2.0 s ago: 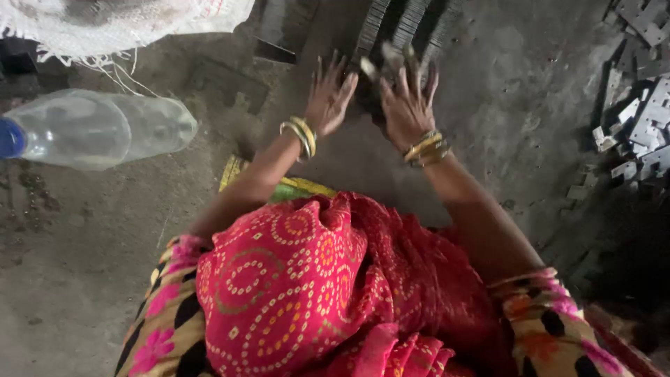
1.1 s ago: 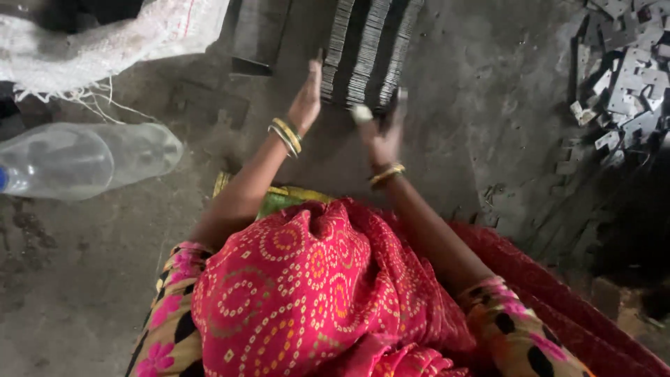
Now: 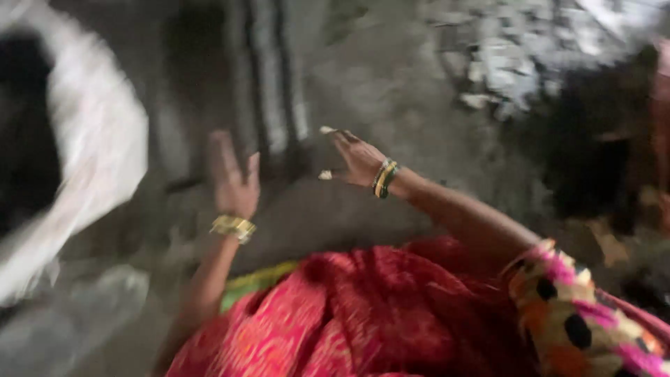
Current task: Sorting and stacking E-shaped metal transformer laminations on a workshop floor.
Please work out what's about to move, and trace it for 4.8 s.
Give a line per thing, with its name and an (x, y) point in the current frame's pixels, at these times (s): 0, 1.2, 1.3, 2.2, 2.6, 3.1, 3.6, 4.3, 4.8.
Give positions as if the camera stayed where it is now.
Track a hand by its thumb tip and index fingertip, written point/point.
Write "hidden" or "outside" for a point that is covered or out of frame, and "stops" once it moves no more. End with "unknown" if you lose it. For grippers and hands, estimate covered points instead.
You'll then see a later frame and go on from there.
long looped metal wire tongs: hidden (557, 37) (557, 44) outside outside outside (492, 18) (458, 40) (371, 111)
left hand: (254, 156)/(222, 135) (350, 176)/(348, 155) (350, 177)/(350, 155) (445, 171)/(438, 152) (509, 59)/(487, 72) (471, 57)/(457, 79) (399, 125)/(393, 143) (349, 160)/(335, 175) unknown
right hand: (326, 174)/(334, 128) (558, 151)/(560, 155) (560, 154)/(565, 157) (544, 82)/(535, 86) (524, 62)/(513, 56) outside (467, 11)/outside (442, 51)/(452, 29) (347, 157)/(334, 131)

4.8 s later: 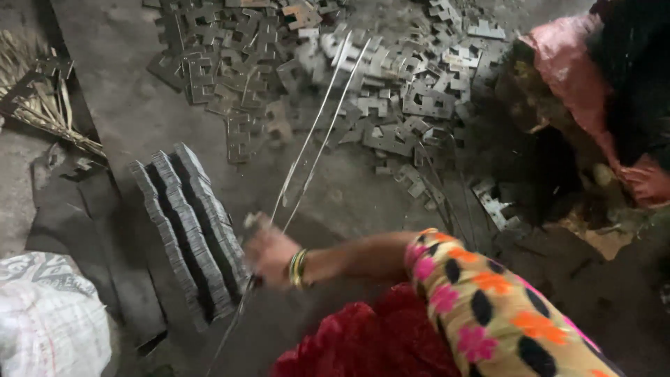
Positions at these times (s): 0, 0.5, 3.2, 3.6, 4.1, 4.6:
long looped metal wire tongs: (277, 225) (300, 158) (279, 215) (311, 207) (285, 191) (328, 78)
right hand: (270, 277)/(251, 259) (311, 159)/(301, 149) (281, 221)/(277, 202) (342, 176)/(337, 166) (302, 180)/(283, 158) (320, 95)/(315, 66)

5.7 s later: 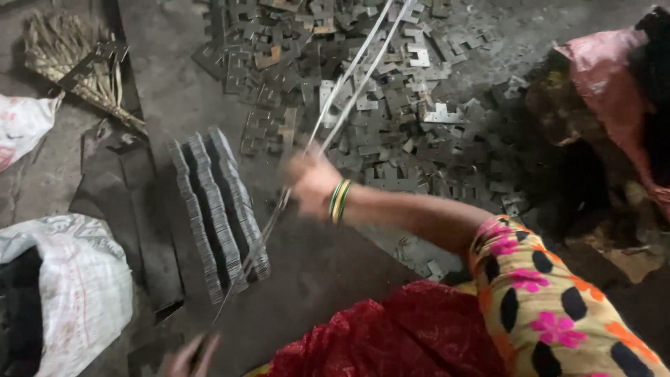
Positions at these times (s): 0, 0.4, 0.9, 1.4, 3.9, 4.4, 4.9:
long looped metal wire tongs: (300, 170) (391, 61) (294, 162) (327, 124) (328, 131) (310, 213) (311, 156)
left hand: (205, 344)/(204, 336) (373, 123)/(365, 145) (215, 337)/(224, 340) (271, 249)/(277, 247) (252, 277)/(253, 282) unknown
right hand: (303, 202)/(301, 194) (391, 64)/(389, 39) (326, 157)/(300, 138) (354, 108)/(345, 79) (338, 108)/(331, 86) (303, 220)/(292, 211) (324, 142)/(319, 127)

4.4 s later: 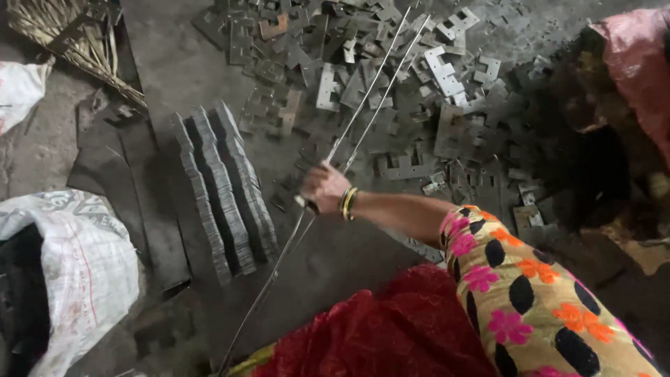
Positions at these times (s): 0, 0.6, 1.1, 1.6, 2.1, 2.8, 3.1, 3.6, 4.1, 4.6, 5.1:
long looped metal wire tongs: (319, 194) (327, 132) (477, 96) hidden hidden hidden hidden hidden hidden hidden hidden
short crossed metal wire tongs: hidden hidden (485, 204) (485, 204) (485, 204) (529, 170) (515, 124) (543, 35) (553, 31) (497, 151) (521, 160)
right hand: (312, 200)/(301, 190) (342, 119)/(338, 101) (474, 168)/(472, 166) (613, 87)/(630, 79) (485, 248)/(500, 240) (510, 190)/(518, 178) (496, 164)/(507, 147) (512, 75)/(532, 49) (534, 65)/(543, 53) (468, 195)/(486, 173) (485, 192)/(501, 180)

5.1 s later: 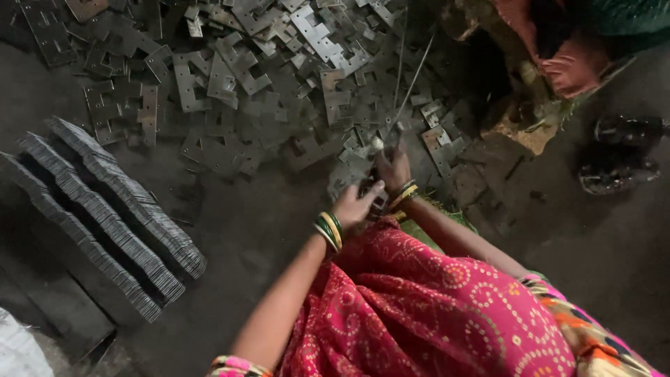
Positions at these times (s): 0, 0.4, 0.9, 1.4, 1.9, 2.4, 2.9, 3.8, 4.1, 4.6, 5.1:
short crossed metal wire tongs: (396, 115) (384, 89) (296, 128) (428, 142) (299, 156) (406, 167) (384, 160) (341, 136) (285, 134) (247, 148) (249, 151)
left hand: (375, 183)/(370, 187) (375, 132)/(362, 148) (261, 186)/(246, 207) (365, 176)/(337, 186) (230, 211)/(207, 225) (342, 196)/(317, 204) (315, 198)/(297, 209) (312, 209)/(311, 218) (261, 214)/(253, 236) (226, 243)/(220, 266) (228, 244)/(224, 262)
right hand: (382, 147)/(396, 131) (383, 98)/(382, 55) (286, 129)/(289, 74) (404, 154)/(422, 105) (299, 152)/(301, 111) (388, 166)/(397, 141) (364, 145)/(372, 120) (432, 163)/(445, 136) (437, 158)/(441, 143) (438, 153)/(441, 135) (440, 157)/(462, 153)

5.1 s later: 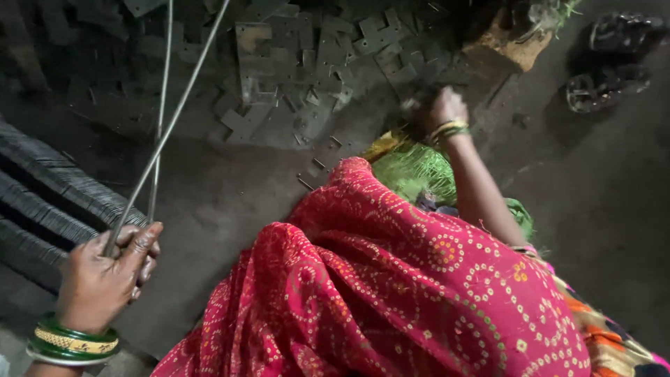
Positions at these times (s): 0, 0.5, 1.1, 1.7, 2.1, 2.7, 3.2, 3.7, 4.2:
short crossed metal wire tongs: (171, 113) (165, 125) (152, 124) (164, 127) (163, 128) (148, 129) (207, 104) (334, 28) (267, 81)
left hand: (156, 232)/(157, 252) (155, 240)/(155, 264) (148, 228)/(150, 252) (158, 212)/(157, 237) (160, 214)/(157, 243) (150, 219)/(151, 247) (204, 206)/(203, 224) (248, 275)/(240, 239) (246, 265)/(235, 236)
right hand: (415, 101)/(440, 95) (445, 60)/(453, 54) (421, 56)/(426, 48) (468, 124)/(471, 111) (377, 111)/(363, 92) (328, 154)/(320, 148) (265, 131)/(255, 109) (338, 52)/(332, 46) (317, 122)/(306, 101)

